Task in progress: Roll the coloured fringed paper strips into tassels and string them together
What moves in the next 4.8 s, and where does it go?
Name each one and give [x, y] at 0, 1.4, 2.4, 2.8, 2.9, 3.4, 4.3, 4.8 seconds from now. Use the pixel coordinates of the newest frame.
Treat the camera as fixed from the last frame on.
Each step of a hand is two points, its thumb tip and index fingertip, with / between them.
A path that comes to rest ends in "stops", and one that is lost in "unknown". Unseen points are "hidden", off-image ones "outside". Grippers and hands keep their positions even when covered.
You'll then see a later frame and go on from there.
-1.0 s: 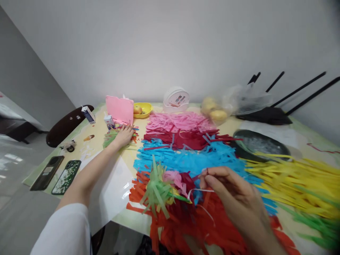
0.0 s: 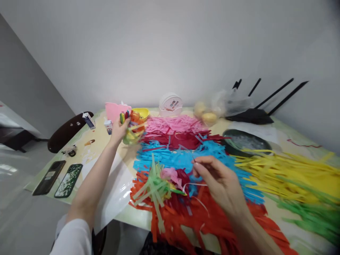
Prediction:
bunch of multicoloured paper tassels: [132, 128] [167, 179] [169, 172] [169, 176] [168, 175] [168, 178] [165, 174] [168, 179]
thin white ribbon with needle: [193, 184] [195, 198] [186, 154] [187, 160] [187, 161] [201, 151] [182, 153] [183, 156]
left hand: [129, 118]/[129, 120] [184, 154]/[181, 152] [178, 151]/[175, 151] [179, 154]/[177, 155] [178, 153]/[176, 155] [182, 157]/[177, 160] [175, 150]/[174, 147] [181, 159]/[180, 161]
right hand: [194, 164]/[194, 165] [180, 147]/[180, 149] [187, 155]/[183, 153] [186, 162]/[179, 145] [185, 164]/[176, 148] [224, 142]/[228, 145] [185, 156]/[182, 158] [181, 159]/[182, 156]

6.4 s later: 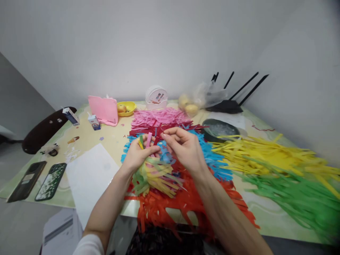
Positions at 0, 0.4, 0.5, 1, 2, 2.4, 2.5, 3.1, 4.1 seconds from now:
left hand: [164, 147]/[155, 143] [159, 141]/[154, 136] [157, 139]/[154, 134] [160, 142]/[156, 139] [160, 143]/[162, 147] [159, 145]/[158, 147] [161, 147]/[159, 150] [156, 141]/[153, 138] [162, 149]/[155, 144]
right hand: [161, 136]/[162, 138] [168, 136]/[168, 136] [166, 142]/[167, 144] [164, 144]/[166, 147] [168, 137]/[168, 136] [161, 137]/[160, 138] [157, 139]/[156, 139] [162, 147]/[160, 149] [159, 145]/[160, 146]

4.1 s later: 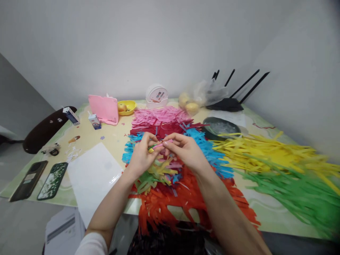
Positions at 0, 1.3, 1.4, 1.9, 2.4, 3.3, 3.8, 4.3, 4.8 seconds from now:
bunch of multicoloured paper tassels: [155, 167] [152, 165] [152, 165] [152, 166] [155, 167] [150, 177] [148, 189] [152, 195] [153, 187]
thin white ribbon with needle: [163, 143] [163, 141] [163, 141] [163, 142] [163, 143] [161, 145] [157, 159] [161, 159] [233, 125]
left hand: [163, 147]/[157, 143] [159, 140]/[157, 136] [158, 140]/[157, 136] [159, 142]/[159, 138] [163, 147]/[163, 147] [157, 151]/[157, 148] [147, 153]/[146, 148] [155, 160]/[157, 157] [152, 151]/[155, 149]
right hand: [161, 143]/[162, 144] [164, 142]/[166, 145] [165, 142]/[166, 145] [165, 143]/[167, 143] [164, 142]/[162, 136] [161, 146]/[160, 147] [160, 160]/[157, 161] [158, 159]/[155, 145] outside

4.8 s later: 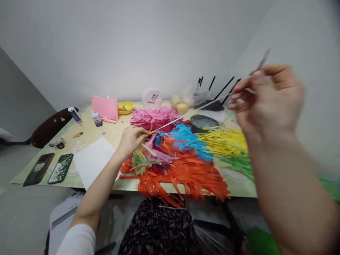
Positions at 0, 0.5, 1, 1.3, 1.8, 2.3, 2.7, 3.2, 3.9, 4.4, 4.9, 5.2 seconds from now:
bunch of multicoloured paper tassels: [147, 156] [147, 159] [147, 150] [147, 150] [147, 150] [147, 150] [147, 150] [147, 150] [160, 151] [186, 149] [195, 155] [186, 178]
thin white ribbon with needle: [197, 110] [213, 117] [231, 125] [243, 131] [214, 119] [133, 127] [127, 132] [132, 152] [162, 136] [163, 133] [149, 145] [127, 156]
left hand: [147, 136]/[149, 135] [144, 142]/[146, 143] [255, 137]/[252, 115] [238, 132]/[238, 145] [164, 101]/[165, 109] [113, 96]/[114, 97] [99, 103]/[103, 110] [110, 146]/[109, 144] [146, 137]/[144, 138] [134, 137]/[129, 141] [99, 135]/[93, 138] [91, 139]/[85, 145]

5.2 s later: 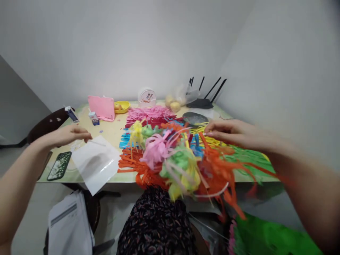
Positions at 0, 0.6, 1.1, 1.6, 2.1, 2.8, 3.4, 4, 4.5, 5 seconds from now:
bunch of multicoloured paper tassels: [174, 157] [170, 177] [131, 159] [152, 166] [177, 184] [177, 185] [143, 191] [145, 230] [136, 241] [136, 218]
thin white ribbon with needle: [125, 146] [143, 152] [146, 144] [153, 179] [172, 172] [172, 154] [185, 157] [206, 177] [208, 174] [209, 172]
left hand: [91, 133]/[86, 138] [102, 116]/[100, 134] [217, 206]/[196, 208] unknown
right hand: [209, 135]/[210, 139] [177, 133]/[183, 137] [146, 132]/[151, 137] [156, 139]/[160, 140] [162, 143]/[167, 144] [173, 153]/[176, 157] [217, 151]/[211, 154] [247, 151]/[243, 151] unknown

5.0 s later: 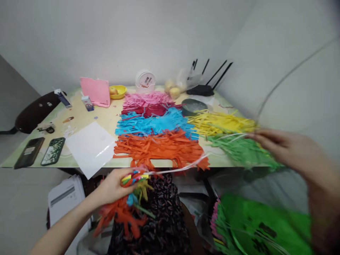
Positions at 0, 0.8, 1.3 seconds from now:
bunch of multicoloured paper tassels: [129, 198] [168, 159] [165, 157]
thin white ribbon with needle: [202, 156] [199, 150] [196, 141]
left hand: [137, 186]/[137, 184] [182, 145]/[175, 142] [177, 139]/[168, 139]
right hand: [238, 137]/[235, 142] [208, 142]/[207, 145] [215, 145]/[212, 150]

